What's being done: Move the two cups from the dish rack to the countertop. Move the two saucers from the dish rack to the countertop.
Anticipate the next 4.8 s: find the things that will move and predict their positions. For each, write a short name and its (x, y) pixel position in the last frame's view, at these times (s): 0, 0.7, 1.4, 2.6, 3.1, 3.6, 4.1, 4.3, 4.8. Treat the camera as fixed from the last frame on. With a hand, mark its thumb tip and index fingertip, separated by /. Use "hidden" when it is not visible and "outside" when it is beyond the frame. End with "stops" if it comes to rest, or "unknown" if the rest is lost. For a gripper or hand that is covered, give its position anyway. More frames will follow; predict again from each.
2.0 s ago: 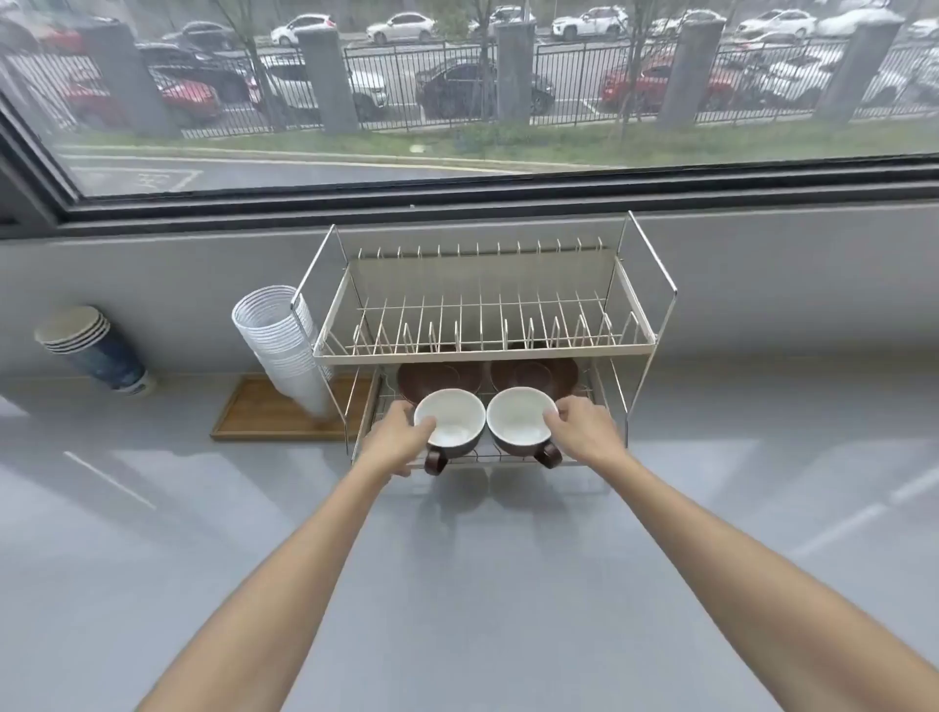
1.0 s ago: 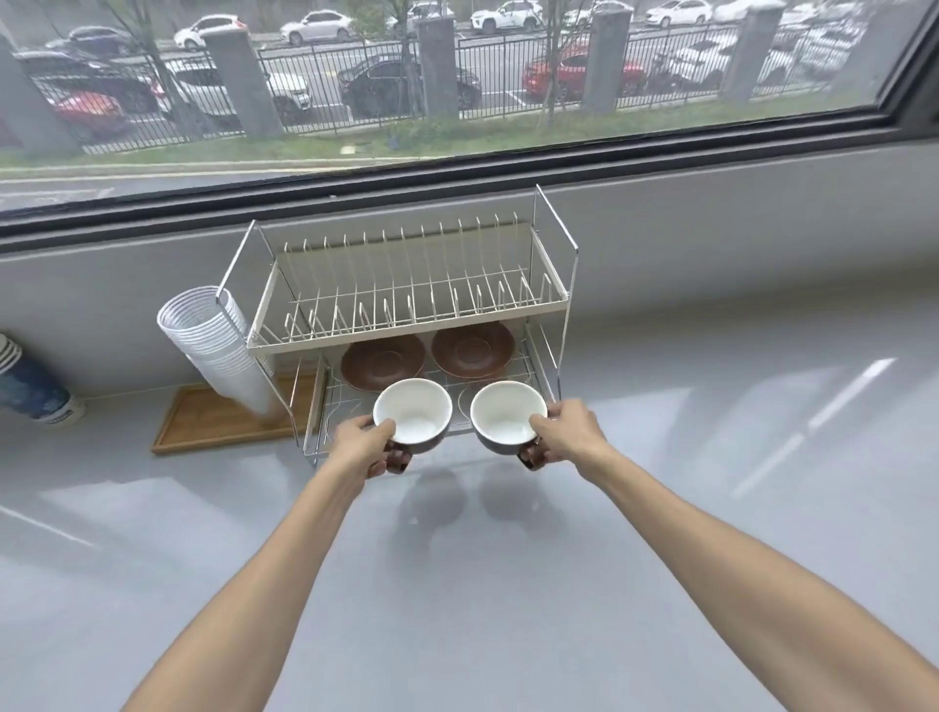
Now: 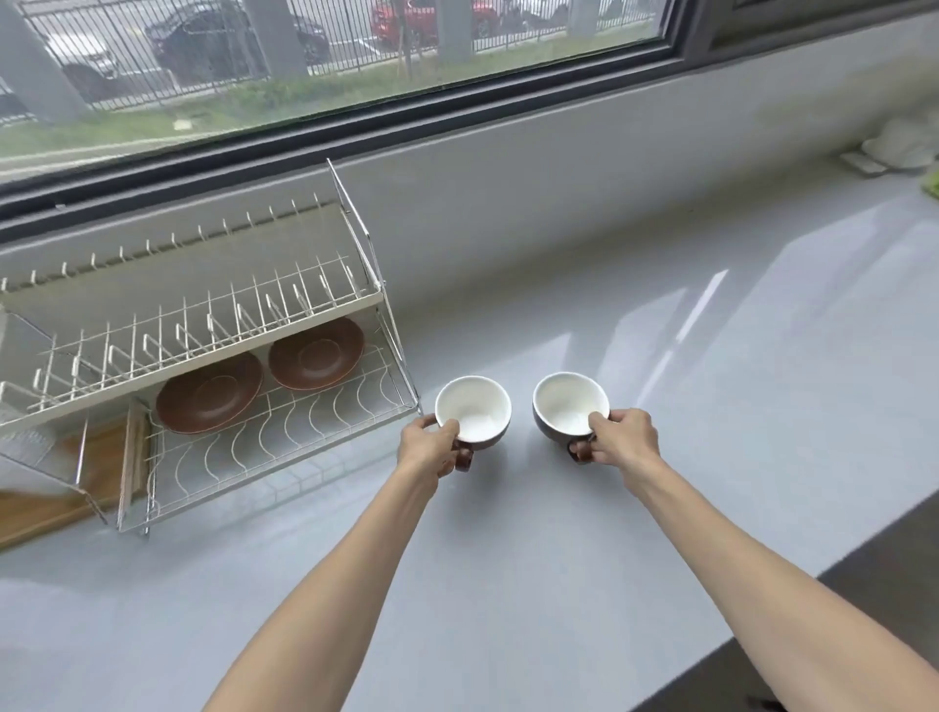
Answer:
brown cup with white interior: (474, 413) (497, 387) stops
brown cup with white interior: (569, 407) (575, 380) stops
brown saucer: (317, 354) (317, 354) (317, 354) (317, 354) (317, 354) (314, 357) (311, 371) (309, 384) (334, 455)
left hand: (449, 435)/(441, 420) (475, 407)/(464, 394) (477, 408)/(464, 396) (261, 419)/(264, 420) (275, 386)/(263, 388) (285, 381)/(288, 390) (276, 405)/(268, 386) (268, 408)/(264, 403) (289, 462)/(293, 474)
right hand: (599, 428)/(586, 433) (602, 401)/(588, 403) (596, 396)/(584, 395) (365, 386)/(360, 380) (338, 353)/(353, 368) (333, 341)/(353, 333) (339, 358)/(354, 359) (345, 375)/(360, 376) (392, 437)/(391, 438)

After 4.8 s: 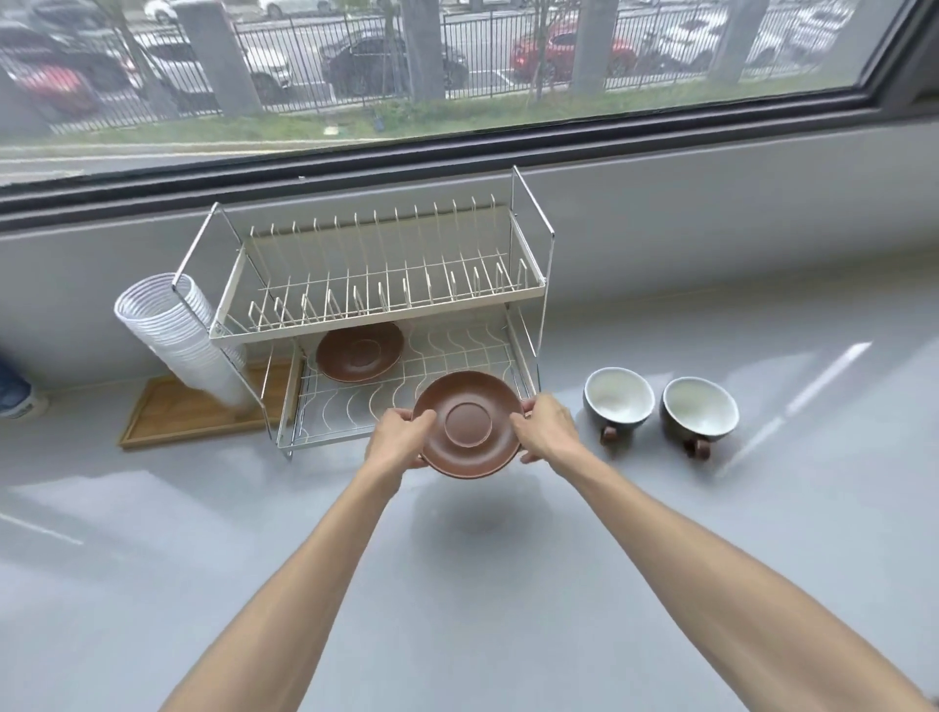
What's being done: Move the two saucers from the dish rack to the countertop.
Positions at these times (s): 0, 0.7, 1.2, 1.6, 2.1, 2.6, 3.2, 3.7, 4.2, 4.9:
brown saucer: (468, 424) (611, 507) (692, 530) (703, 528) (699, 528) (712, 517) stops
left hand: (432, 420)/(431, 432) (580, 495)/(570, 508) (670, 513)/(649, 528) (679, 512)/(661, 523) (651, 500)/(636, 496) (536, 481)/(528, 475) (330, 415)/(332, 407) (330, 347)/(316, 344) (330, 339)/(306, 344) (343, 337)/(318, 354)
right hand: (519, 421)/(515, 424) (670, 518)/(663, 519) (761, 539)/(754, 544) (767, 538)/(760, 542) (780, 531)/(777, 535) (653, 465)/(655, 462) (428, 398)/(436, 390) (379, 348)/(396, 329) (379, 347)/(402, 344) (379, 356)/(397, 334)

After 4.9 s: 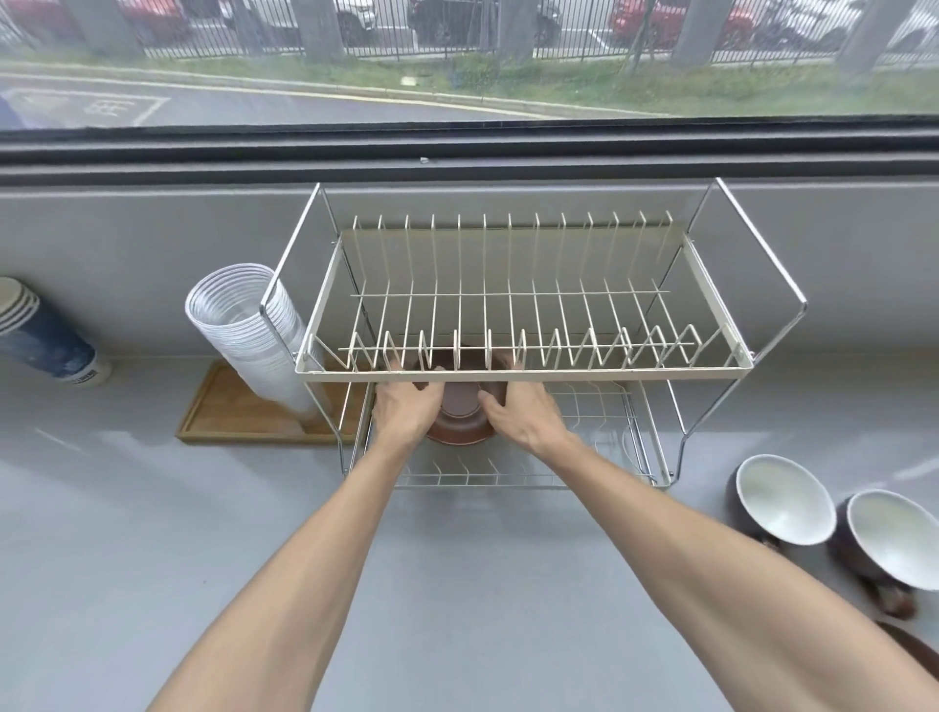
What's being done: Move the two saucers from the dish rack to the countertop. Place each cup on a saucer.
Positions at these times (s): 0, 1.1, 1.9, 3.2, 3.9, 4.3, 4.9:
brown cup with white interior: (891, 543) (891, 543) (891, 543) (891, 543) (891, 543) (892, 540) (928, 560)
brown saucer: (461, 399) (619, 599) (719, 662) (710, 647) stops
left hand: (444, 366)/(407, 373) (599, 589)/(571, 549) (714, 637)/(673, 594) (757, 591)/(711, 564) (887, 550)/(836, 539) (883, 558)/(863, 537) (882, 555)/(849, 520)
right hand: (482, 393)/(503, 364) (671, 583)/(676, 554) (780, 657)/(784, 631) (861, 651)/(846, 639) outside outside/(932, 547) outside

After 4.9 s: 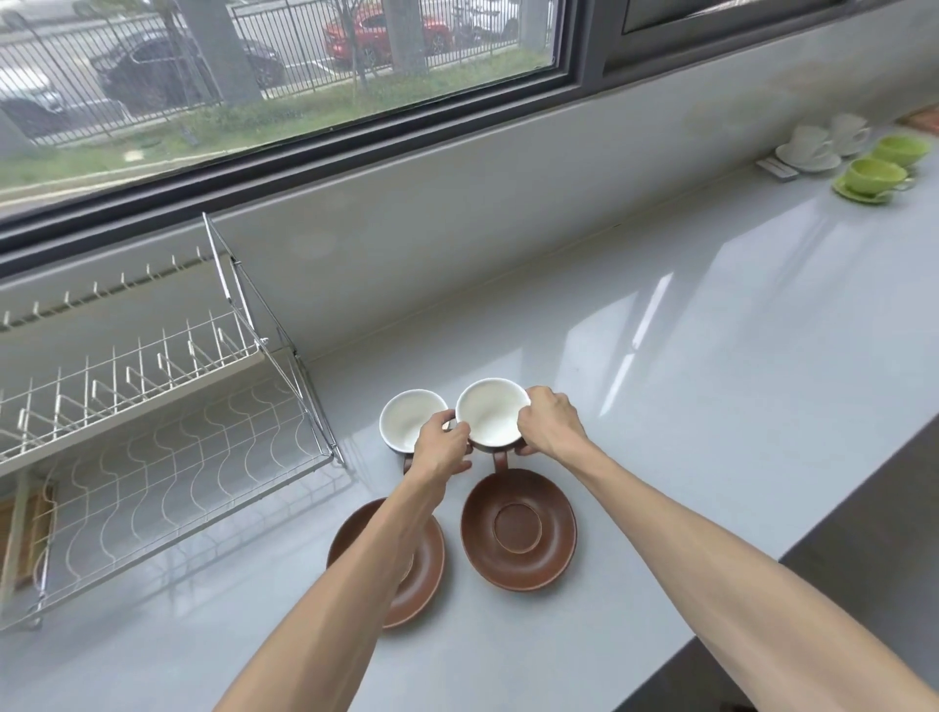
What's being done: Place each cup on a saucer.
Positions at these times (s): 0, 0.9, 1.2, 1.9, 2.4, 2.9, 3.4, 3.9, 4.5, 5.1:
brown cup with white interior: (411, 423) (411, 423) (411, 423) (411, 423) (411, 423) (411, 423) (417, 426) (404, 435) (381, 509) (380, 553)
brown cup with white interior: (493, 414) (519, 516) (521, 522) (517, 520) stops
left hand: (460, 428)/(453, 412) (481, 522)/(482, 501) (483, 526)/(479, 506) (482, 514)/(479, 498) (432, 474)/(442, 473) (375, 427)/(371, 425) (384, 435)/(384, 421) (368, 447)/(369, 430) (343, 520)/(346, 499) (342, 567)/(343, 549)
right hand: (541, 418)/(526, 418) (568, 519)/(549, 509) (569, 526)/(551, 516) (560, 509)/(552, 509) (505, 450)/(503, 438) (442, 417)/(450, 403) (451, 418)/(446, 417) (442, 430)/(436, 427) (422, 502)/(417, 499) (422, 543)/(419, 544)

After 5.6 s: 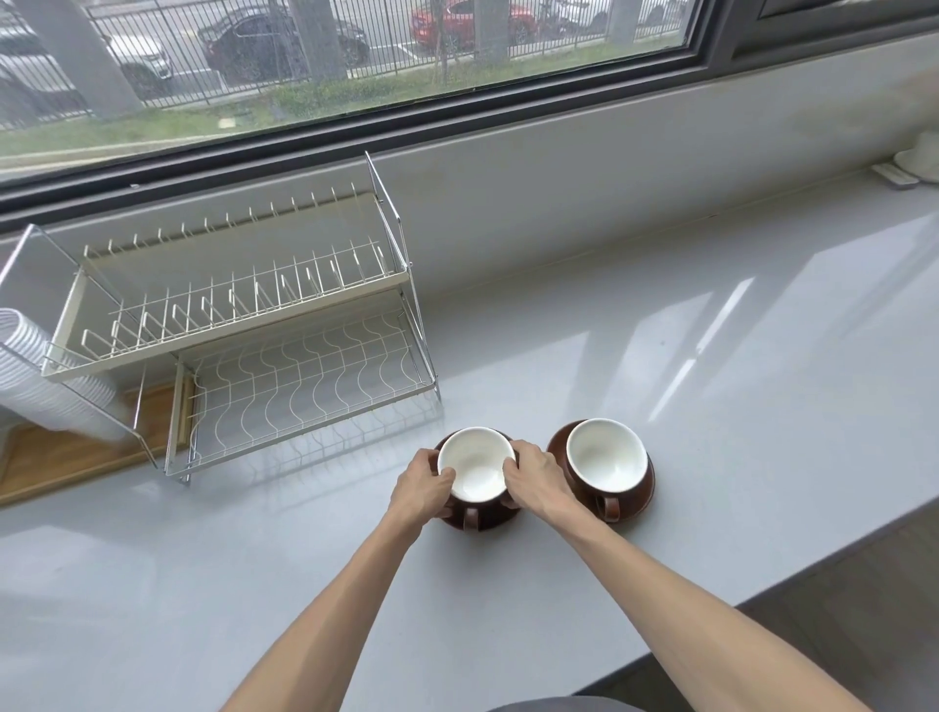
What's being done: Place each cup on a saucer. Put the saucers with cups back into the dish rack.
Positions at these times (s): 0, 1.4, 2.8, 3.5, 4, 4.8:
brown cup with white interior: (477, 468) (437, 465) (342, 340) (351, 332) stops
brown saucer: (475, 489) (447, 487) (354, 361) (359, 353) stops
left hand: (445, 472)/(443, 458) (403, 468)/(400, 466) (311, 343)/(312, 346) (325, 342)/(325, 348) (325, 354)/(328, 356) (462, 419)/(457, 396)
right hand: (515, 462)/(505, 457) (456, 423)/(472, 453) (377, 320)/(376, 332) (365, 299)/(371, 316) (364, 328)/(372, 331) (512, 405)/(517, 388)

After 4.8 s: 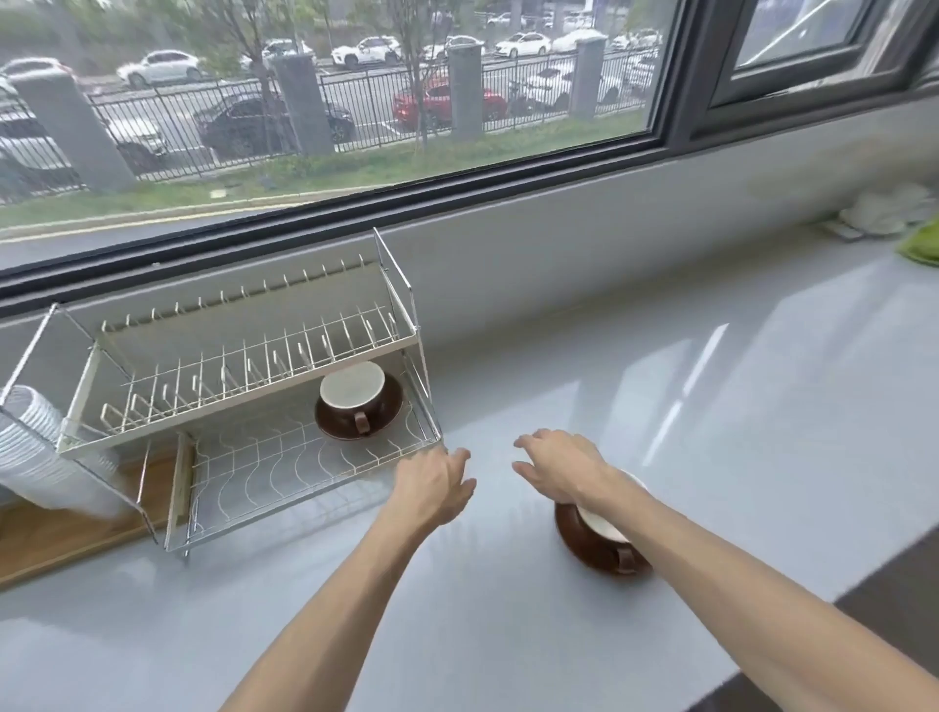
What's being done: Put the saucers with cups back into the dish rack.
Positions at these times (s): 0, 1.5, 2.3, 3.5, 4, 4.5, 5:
brown cup with white interior: (606, 520) (625, 505) (483, 492) (208, 467) (196, 438) stops
brown saucer: (602, 536) (606, 533) (486, 516) (252, 491) (234, 465) (227, 461) (224, 456)
left hand: (470, 475)/(462, 452) (586, 504)/(579, 480) (455, 498)/(454, 470) (204, 464)/(212, 456) (185, 440)/(193, 447) (184, 432)/(187, 449) (197, 454)/(188, 449)
right hand: (518, 458)/(520, 441) (649, 499)/(634, 487) (519, 470)/(507, 461) (270, 443)/(265, 442) (257, 422)/(257, 443) (228, 408)/(245, 422) (259, 426)/(269, 418)

